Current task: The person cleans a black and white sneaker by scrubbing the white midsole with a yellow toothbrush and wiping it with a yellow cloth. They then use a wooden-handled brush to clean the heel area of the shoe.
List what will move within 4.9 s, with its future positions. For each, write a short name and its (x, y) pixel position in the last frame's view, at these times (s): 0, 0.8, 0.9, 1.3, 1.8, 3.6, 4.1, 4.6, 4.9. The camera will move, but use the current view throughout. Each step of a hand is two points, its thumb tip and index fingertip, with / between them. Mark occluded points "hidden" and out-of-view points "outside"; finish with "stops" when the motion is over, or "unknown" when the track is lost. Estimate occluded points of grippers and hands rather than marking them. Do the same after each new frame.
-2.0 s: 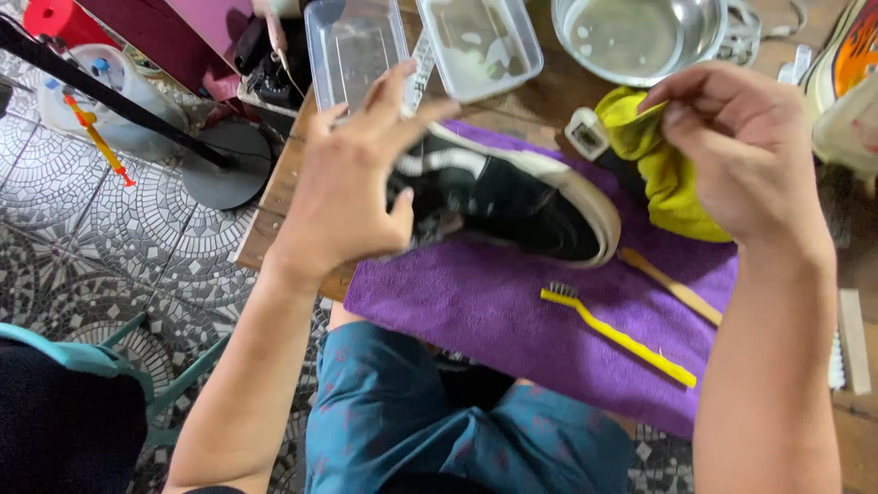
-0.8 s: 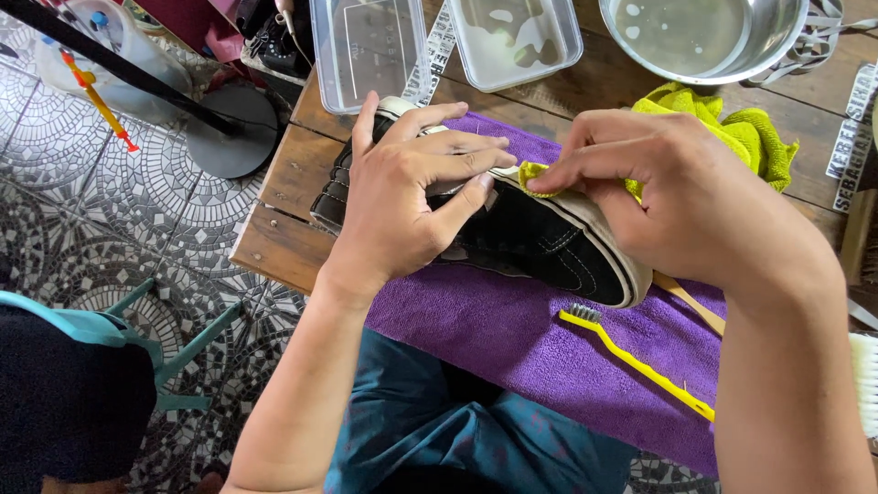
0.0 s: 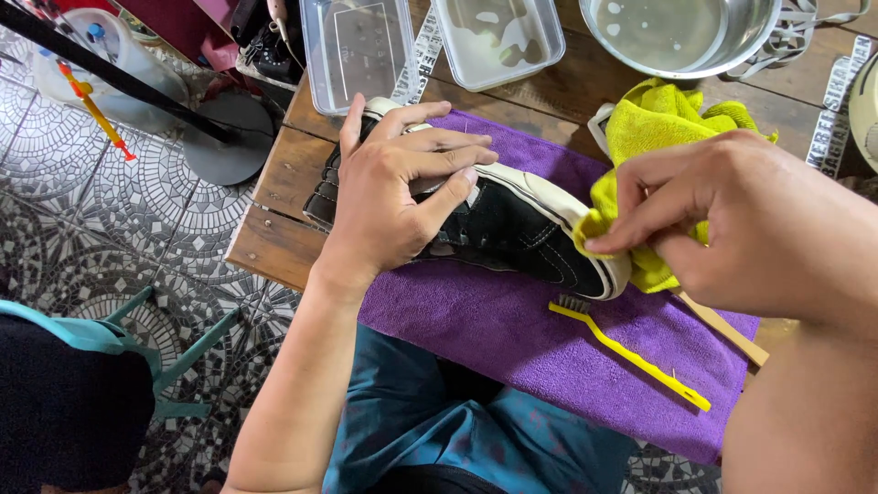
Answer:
black and white high-top sneaker: (477, 213) (474, 215) (473, 216) (472, 216) (470, 220) (480, 219) (449, 227) (435, 233) (448, 243)
yellow cloth: (658, 144) (672, 154) (668, 157) (653, 173) (661, 173) (736, 173) (744, 168) (752, 162) (757, 160)
left hand: (477, 173)/(499, 165) (477, 172)/(500, 163) (476, 173)/(498, 166) (475, 175)/(500, 166) (476, 175)/(497, 166) (483, 192)/(502, 170) (396, 272)/(440, 146) (378, 218)/(418, 160) (379, 223)/(405, 175)
right hand: (661, 236)/(606, 269) (568, 163)/(548, 164) (562, 168)/(546, 175) (555, 176)/(549, 178) (555, 175)/(525, 186) (817, 145)/(832, 131) unknown

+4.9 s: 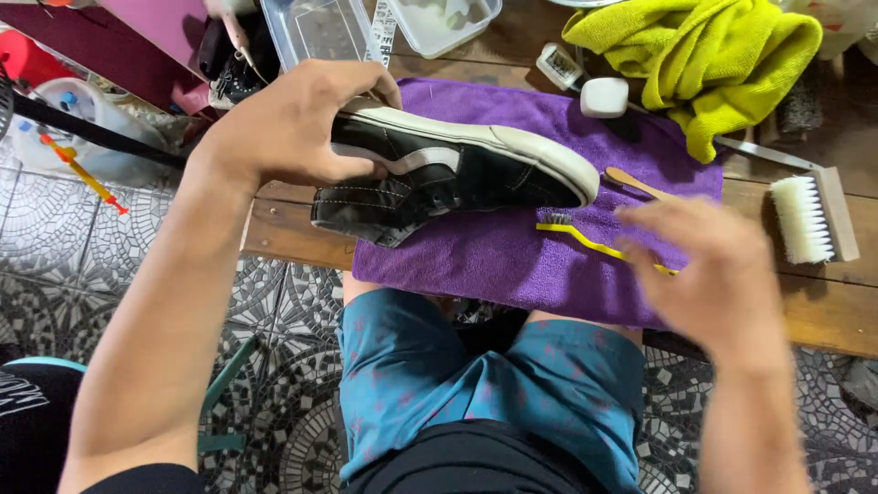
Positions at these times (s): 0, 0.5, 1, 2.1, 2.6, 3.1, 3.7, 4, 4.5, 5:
black and white high-top sneaker: (439, 167) (454, 241) (465, 254) (538, 201) (538, 200) (542, 205) (546, 187) (551, 183) (528, 161) (525, 158)
yellow toothbrush: (606, 250) (610, 248) (611, 246) outside outside outside outside outside outside outside
left hand: (376, 160)/(390, 112) (447, 218)/(461, 175) (480, 225)/(472, 135) (520, 204)/(489, 118) (518, 206)/(491, 118) (520, 208)/(493, 119) (542, 189)/(508, 13) (536, 158)/(572, 22) (510, 120)/(567, 33) (525, 111)/(573, 12)
right hand: (622, 228)/(620, 212) (599, 241)/(603, 244) (605, 239)/(609, 243) outside outside outside outside outside outside outside

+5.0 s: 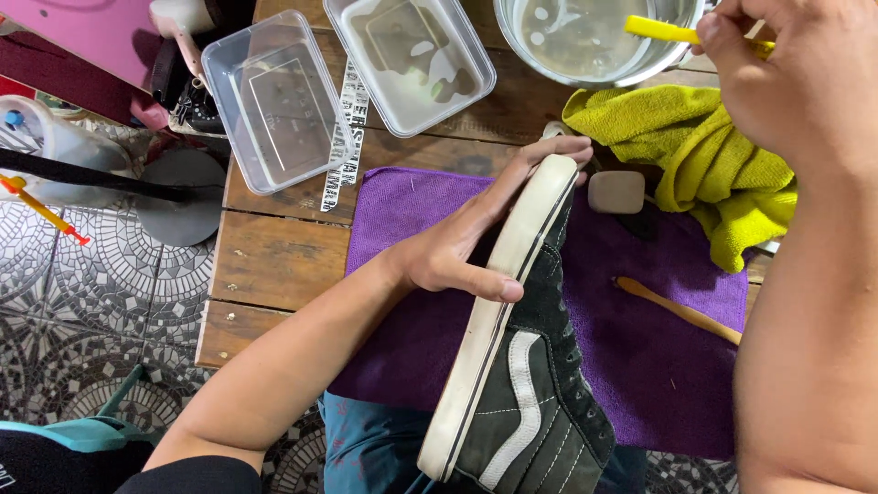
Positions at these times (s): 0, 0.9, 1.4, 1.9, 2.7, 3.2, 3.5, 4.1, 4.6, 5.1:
black and white high-top sneaker: (521, 346) (521, 366) (513, 355) (513, 355) (516, 351) (516, 349) (512, 349) (515, 351) stops
yellow toothbrush: (707, 38) (625, 187) (584, 223) (576, 243) (605, 193) (599, 213) (601, 217) (596, 233) (614, 210) (611, 208)
left hand: (521, 295)/(578, 146) (520, 340)/(578, 164) (530, 335)/(577, 167) (535, 336)/(583, 164) (547, 340)/(585, 158) (537, 332)/(579, 158) (542, 334)/(586, 159) (545, 335)/(589, 152) (549, 341)/(590, 156) (545, 333)/(584, 154)
right hand: (705, 21)/(701, 52) (570, 195)/(631, 186) (528, 248)/(610, 238) (526, 253)/(599, 239) (538, 240)/(613, 222) (535, 259)/(615, 242) (545, 247)/(625, 229) (539, 262)/(629, 246) (545, 254)/(623, 240) (539, 255)/(616, 238)

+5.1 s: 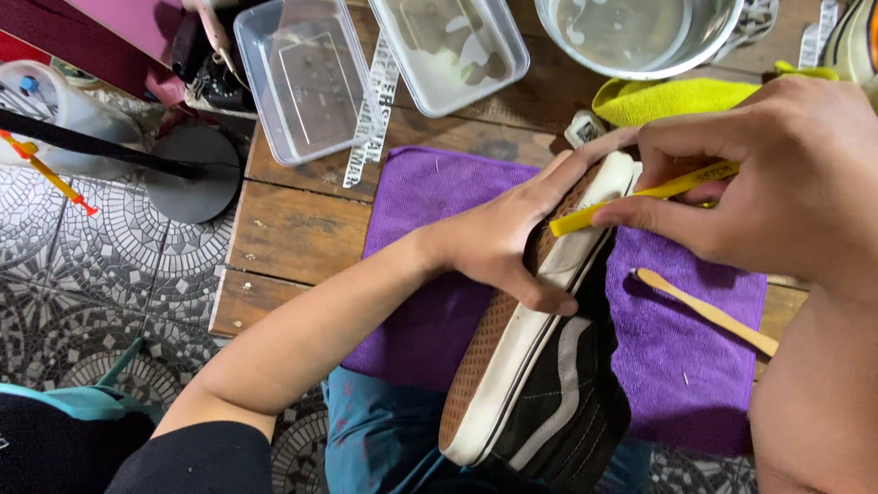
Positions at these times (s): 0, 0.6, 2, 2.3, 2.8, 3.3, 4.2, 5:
yellow toothbrush: (652, 193) (622, 243) (639, 229) (627, 246) (637, 228) (638, 217) (641, 217) (657, 172)
left hand: (571, 318)/(625, 140) (571, 325)/(634, 143) (575, 325)/(639, 142) (567, 321)/(634, 145) (566, 318)/(634, 151) (567, 315)/(631, 155) (569, 317)/(625, 160) (569, 309)/(607, 144)
right hand: (574, 237)/(653, 224) (563, 255)/(658, 242) (580, 246)/(645, 251) (578, 246)/(622, 249) (588, 235)/(625, 232) (583, 234)/(624, 242) (581, 228)/(654, 234) (619, 116)/(709, 186)

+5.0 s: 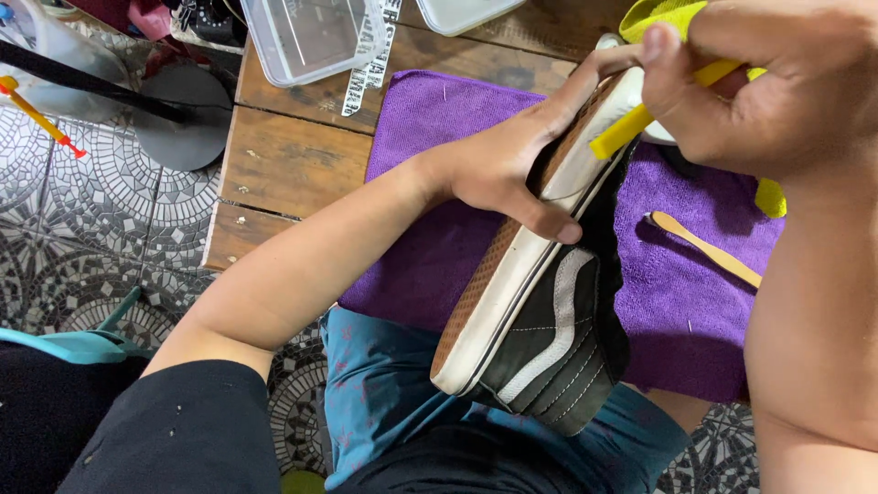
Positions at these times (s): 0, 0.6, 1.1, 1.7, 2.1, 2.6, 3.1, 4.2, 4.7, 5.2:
black and white high-top sneaker: (549, 261) (542, 257) (549, 254) (554, 247) (554, 249) (558, 247) (557, 247) (562, 238) (554, 249) (542, 251)
yellow toothbrush: (693, 85) (710, 75) (727, 111) (722, 119) (745, 102) (757, 65) (758, 72) (740, 60) (739, 68) (729, 104)
left hand: (581, 243)/(638, 54) (574, 244)/(642, 55) (577, 238)/(654, 57) (577, 231)/(665, 62) (575, 232)/(663, 67) (576, 226)/(667, 63) (578, 227)/(668, 58) (575, 217)/(665, 57) (577, 218)/(667, 56) (569, 225)/(666, 63)
right hand: (656, 19)/(753, 99) (650, 54)/(705, 119) (675, 62)/(718, 153) (687, 93)/(708, 166) (708, 79)/(708, 161) (733, 39)/(732, 120) (720, 36)/(736, 123) (712, 29)/(713, 108) (710, 34)/(712, 116) (691, 66)/(690, 143)

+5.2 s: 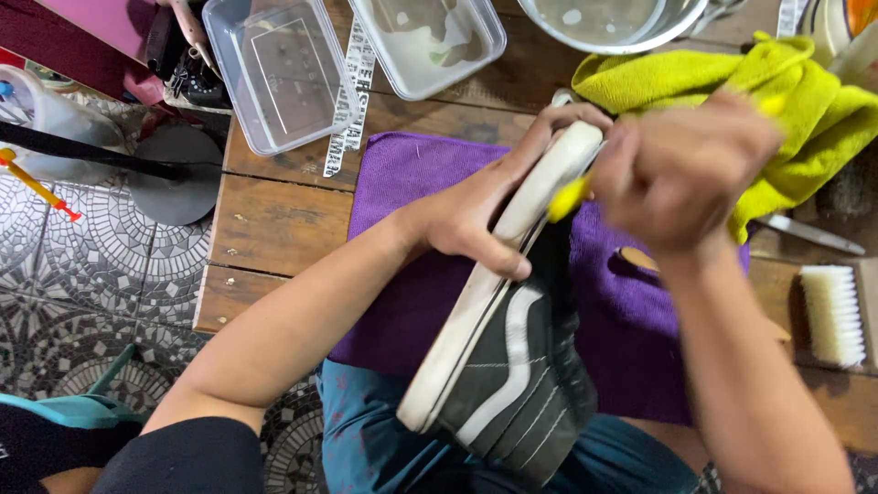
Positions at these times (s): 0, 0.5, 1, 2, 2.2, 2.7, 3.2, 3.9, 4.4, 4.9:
yellow toothbrush: (665, 154) (643, 183) (658, 185) (707, 123) (696, 126) (666, 166) (653, 197) (655, 183) (649, 200) (646, 194)
left hand: (531, 275)/(603, 124) (527, 275)/(599, 125) (549, 291)/(611, 132) (530, 282)/(605, 128) (531, 283)/(606, 129) (542, 284)/(602, 124) stops
right hand: (626, 123)/(638, 188) (595, 145)/(640, 214) (608, 142)/(655, 216) (754, 84)/(698, 118) (761, 76)/(688, 115) (609, 127)/(640, 149) (579, 159)/(621, 234) (603, 139)/(627, 210) (620, 151)/(624, 218) (617, 148)/(629, 219)

